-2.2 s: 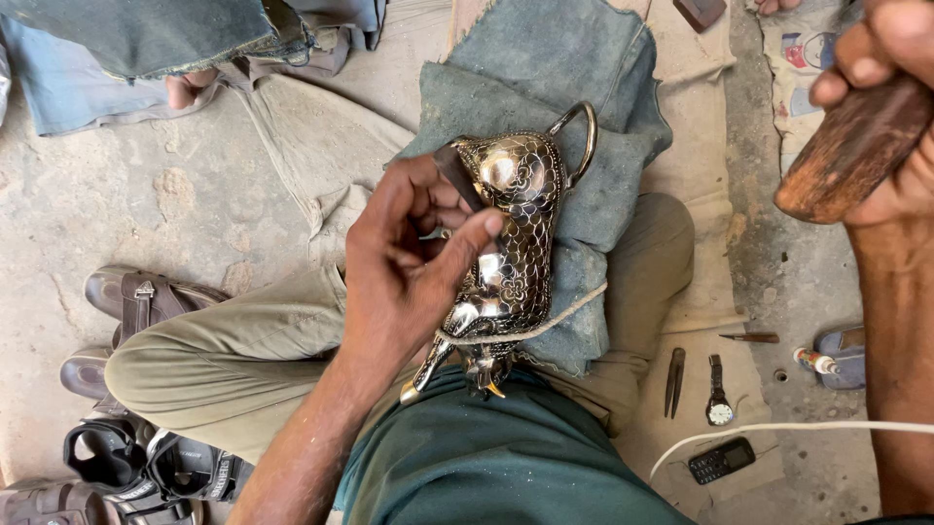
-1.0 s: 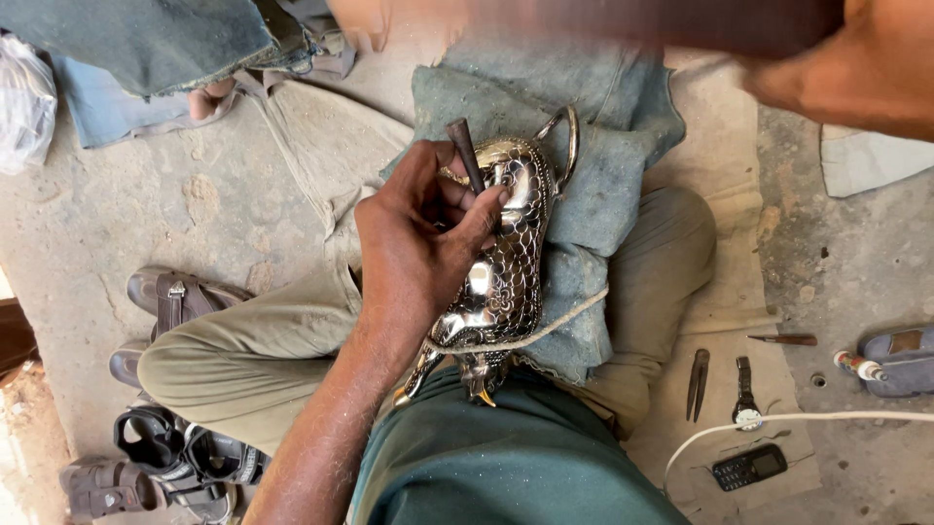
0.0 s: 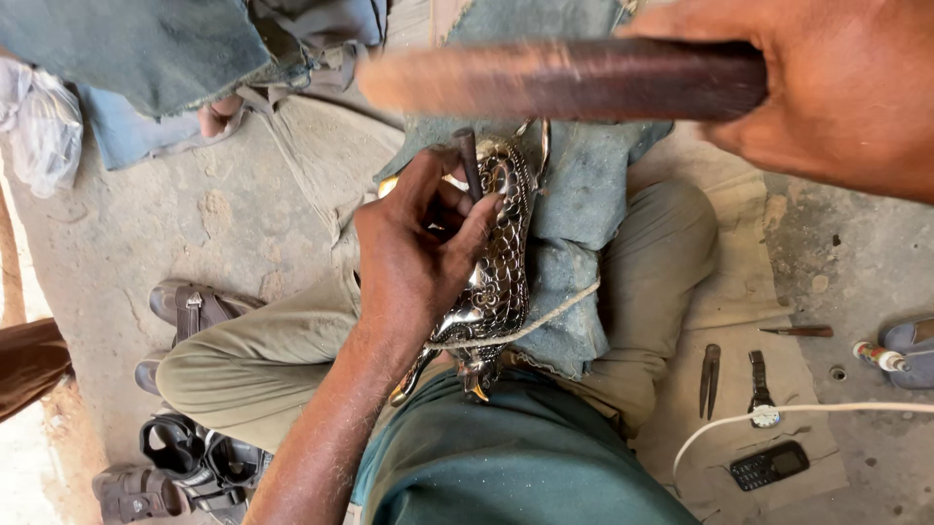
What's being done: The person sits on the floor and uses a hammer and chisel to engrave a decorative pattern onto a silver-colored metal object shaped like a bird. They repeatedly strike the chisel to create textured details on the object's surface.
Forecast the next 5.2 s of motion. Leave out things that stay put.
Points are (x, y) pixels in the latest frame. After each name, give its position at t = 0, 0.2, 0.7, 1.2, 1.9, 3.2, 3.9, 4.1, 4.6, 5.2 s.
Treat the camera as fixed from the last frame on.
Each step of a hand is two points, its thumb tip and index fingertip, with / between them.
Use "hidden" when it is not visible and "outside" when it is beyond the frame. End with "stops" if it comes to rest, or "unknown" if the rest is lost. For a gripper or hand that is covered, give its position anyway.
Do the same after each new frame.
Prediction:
small dark metal chisel: (471, 166) (474, 175) (484, 181) (486, 187) (495, 201) (515, 216) (360, 230) (446, 258) (558, 254) (564, 253)
wooden mallet stick: (566, 80) (580, 100) (583, 62) (671, 72) (663, 99) (765, 131) (749, 191) (689, 254) (730, 232) (704, 208)
left hand: (494, 203)/(466, 174) (494, 208)/(468, 181) (502, 216)/(479, 183) (504, 223)/(478, 190) (510, 233)/(489, 199) (525, 248)/(504, 205) (397, 251)/(361, 228) (468, 291)/(446, 260) (549, 289)/(563, 234) (549, 289)/(566, 234)
right hand: (683, 121)/(641, 71) (669, 117)/(657, 35) (688, 139)/(655, 78) (694, 158)/(668, 80) (698, 177)/(675, 90) (718, 205)/(720, 106) (654, 239)/(683, 200) (627, 296)/(650, 262) (637, 319)/(658, 294) (670, 291)/(671, 263)

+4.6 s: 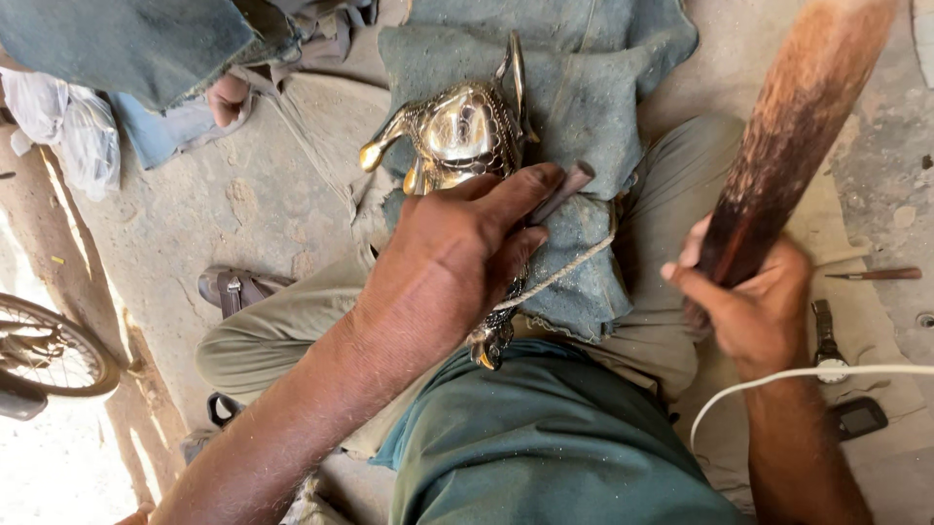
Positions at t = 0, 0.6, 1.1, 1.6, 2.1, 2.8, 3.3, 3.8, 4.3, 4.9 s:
small dark metal chisel: (558, 195) (564, 195) (567, 194) (577, 214) (547, 224) (564, 228) (579, 240) (585, 258) (398, 263) (387, 281)
wooden mallet stick: (781, 153) (747, 128) (670, 185) (718, 176) (771, 196) (826, 173) (761, 181) (687, 247) (701, 237) (701, 232)
engraved shiny metal bull figurine: (470, 197) (470, 197) (470, 197) (470, 197) (470, 197) (470, 197) (470, 197) (470, 197) (470, 197) (510, 204)
left hand: (550, 237)/(561, 172) (550, 237)/(565, 171) (547, 239)/(564, 173) (546, 214)/(591, 181) (539, 257)/(536, 225) (544, 262)/(559, 209) (540, 263)/(571, 217) (537, 243)/(595, 224) (405, 281)/(409, 268) (397, 288)/(414, 276)
right hand: (670, 266)/(694, 237) (708, 231)/(708, 198) (709, 261)/(703, 231) (688, 287)/(694, 250) (689, 285)/(714, 256) (721, 267)/(738, 248) (711, 283)/(711, 244) (674, 314)/(677, 276) (642, 259)/(667, 222) (637, 247)/(666, 211)

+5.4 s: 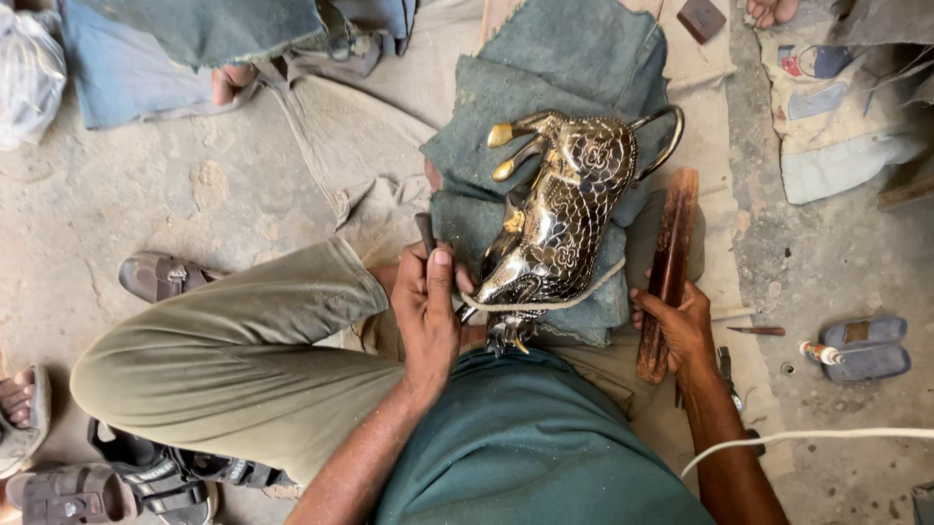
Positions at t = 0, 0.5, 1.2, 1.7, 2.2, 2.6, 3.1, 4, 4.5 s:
small dark metal chisel: (428, 238) (542, 191) (527, 203) (597, 222) (621, 262) (622, 271) (625, 278) (616, 263) (396, 186)
wooden mallet stick: (668, 273) (684, 284) (748, 106) (838, 171) (734, 300) (824, 306) (847, 301) (813, 303) (649, 336)
left hand: (440, 255)/(452, 261) (544, 242)/(547, 198) (530, 245)/(516, 210) (581, 253)/(604, 212) (593, 283)/(649, 246) (589, 289)/(643, 259) (592, 292)/(649, 263) (578, 280)/(639, 253) (410, 173)/(426, 140)
right hand: (621, 276)/(636, 250) (641, 292)/(658, 261) (723, 191)/(747, 147) (755, 215)/(795, 198) (702, 331)/(731, 323) (735, 324)/(761, 318) (724, 295)/(744, 287) (688, 301)/(706, 303) (621, 313)/(635, 268)

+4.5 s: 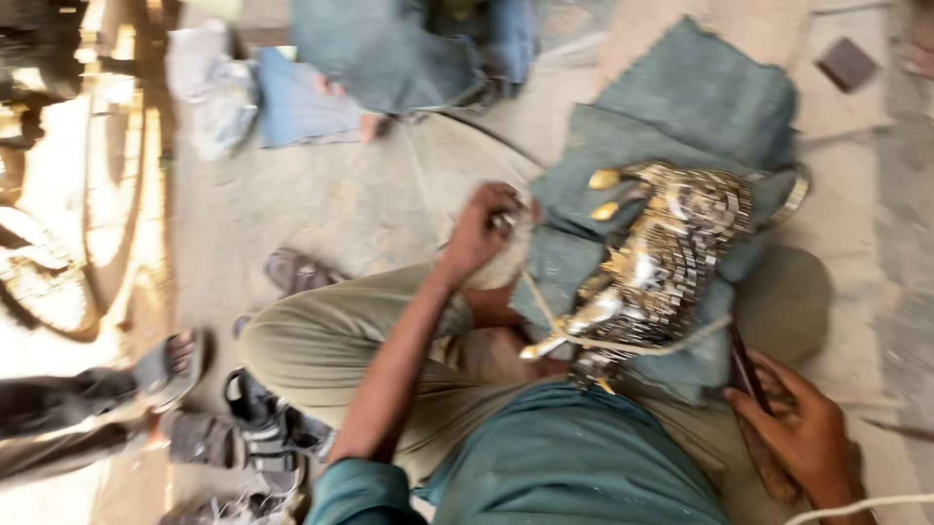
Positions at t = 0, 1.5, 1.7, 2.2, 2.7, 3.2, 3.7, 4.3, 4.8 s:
small dark metal chisel: (504, 219) (506, 194) (568, 225) (707, 243) (746, 286) (724, 239) (654, 238) (656, 228) (637, 227)
wooden mallet stick: (756, 411) hidden hidden hidden (929, 341) outside outside (853, 152) (849, 151)
left hand: (517, 208)/(538, 180) (525, 210)/(528, 192) (584, 254)/(596, 241) (697, 277)/(733, 224) (710, 282)/(765, 271) (703, 268)/(746, 229) (654, 281)/(653, 227) (653, 278)/(650, 221) (638, 274)/(631, 225)
right hand: (724, 379)/(747, 332) (816, 217)/(842, 178) (733, 221)/(744, 198) (773, 208)/(812, 171) (774, 340)/(821, 322) (828, 359)/(866, 342) (837, 337)/(881, 279) (881, 232)/(881, 161) (871, 214)/(858, 161)

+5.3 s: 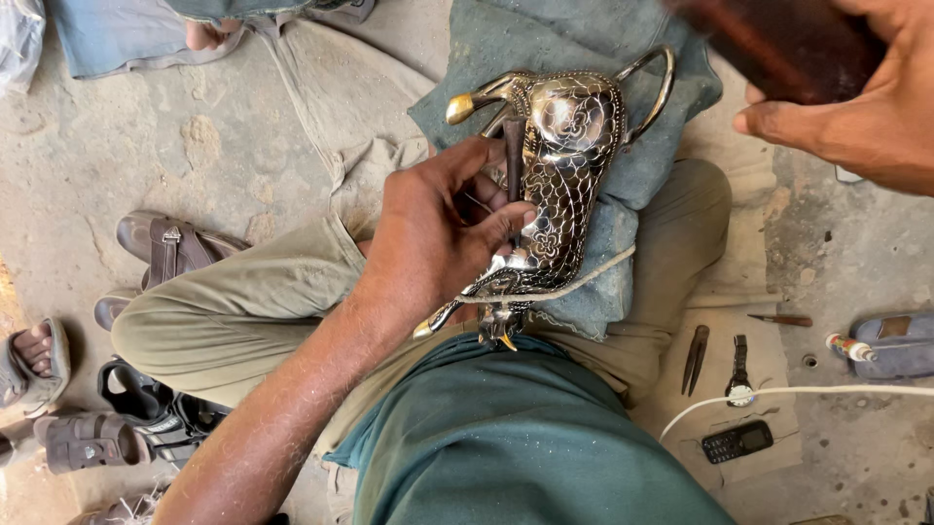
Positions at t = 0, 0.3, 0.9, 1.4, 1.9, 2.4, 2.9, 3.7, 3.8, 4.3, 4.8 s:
small dark metal chisel: (514, 163) (507, 162) (501, 168) (497, 169) (487, 182) (483, 184) (406, 254) (460, 251) (496, 220) (527, 192) (513, 194)
wooden mallet stick: (781, 41) (672, 79) (727, 17) (699, 9) (632, 69) (672, 74) (713, 79) (733, 130) (768, 144) (790, 103) (886, 105)
left hand: (527, 216)/(513, 154) (525, 211)/(515, 159) (523, 217)/(502, 167) (525, 215)/(508, 189) (522, 219)/(493, 203) (522, 220)/(499, 199) (441, 268)/(415, 252) (494, 280)/(479, 260) (524, 257)/(500, 231) (540, 239)/(519, 183) (550, 234)/(533, 159)
right hand: (756, 123)/(754, 51) (774, 123)/(744, 68) (735, 82)/(712, 33) (725, 83)/(691, 26) (755, 78)/(689, 36) (786, 85)/(728, 23) (637, 144)/(679, 112) (652, 189)/(689, 143) (685, 205)/(726, 149) (836, 180)/(861, 115) (836, 179)/(877, 119)

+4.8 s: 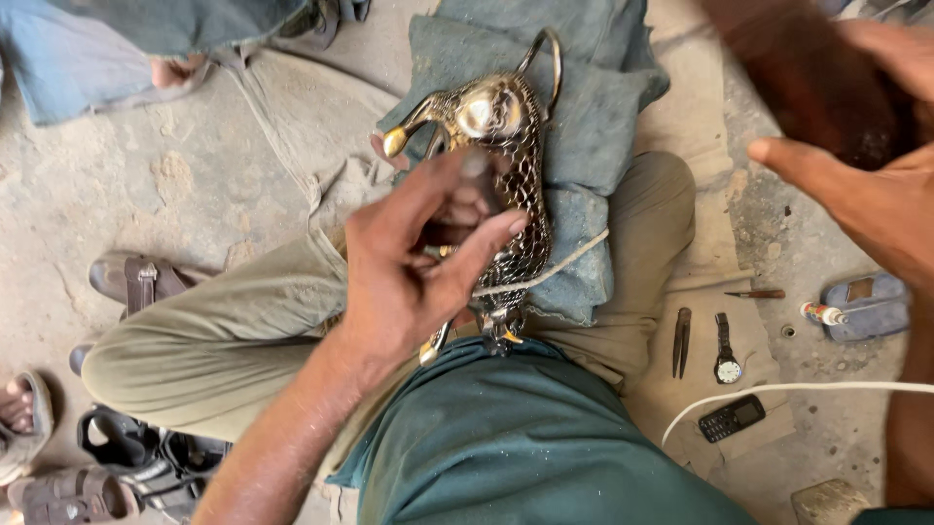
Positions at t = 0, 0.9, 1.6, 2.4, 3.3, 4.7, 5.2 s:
small dark metal chisel: (485, 182) (611, 254) (603, 267) (601, 272) (600, 276) (542, 220) (500, 139)
wooden mallet stick: (810, 73) (707, 290) (673, 291) (843, 335) (853, 314) (666, 284) (638, 262)
left hand: (524, 217)/(500, 147) (584, 267)/(614, 239) (570, 279)/(623, 254) (558, 282)/(620, 257) (562, 285)/(633, 264) (535, 257)/(549, 222) (508, 187)/(500, 167)
right hand: (777, 145)/(804, 86) (626, 298)/(644, 298) (643, 305)/(656, 309) (684, 310)/(707, 305) (687, 288)/(709, 293) (613, 288)/(624, 270) (604, 275)/(618, 239)

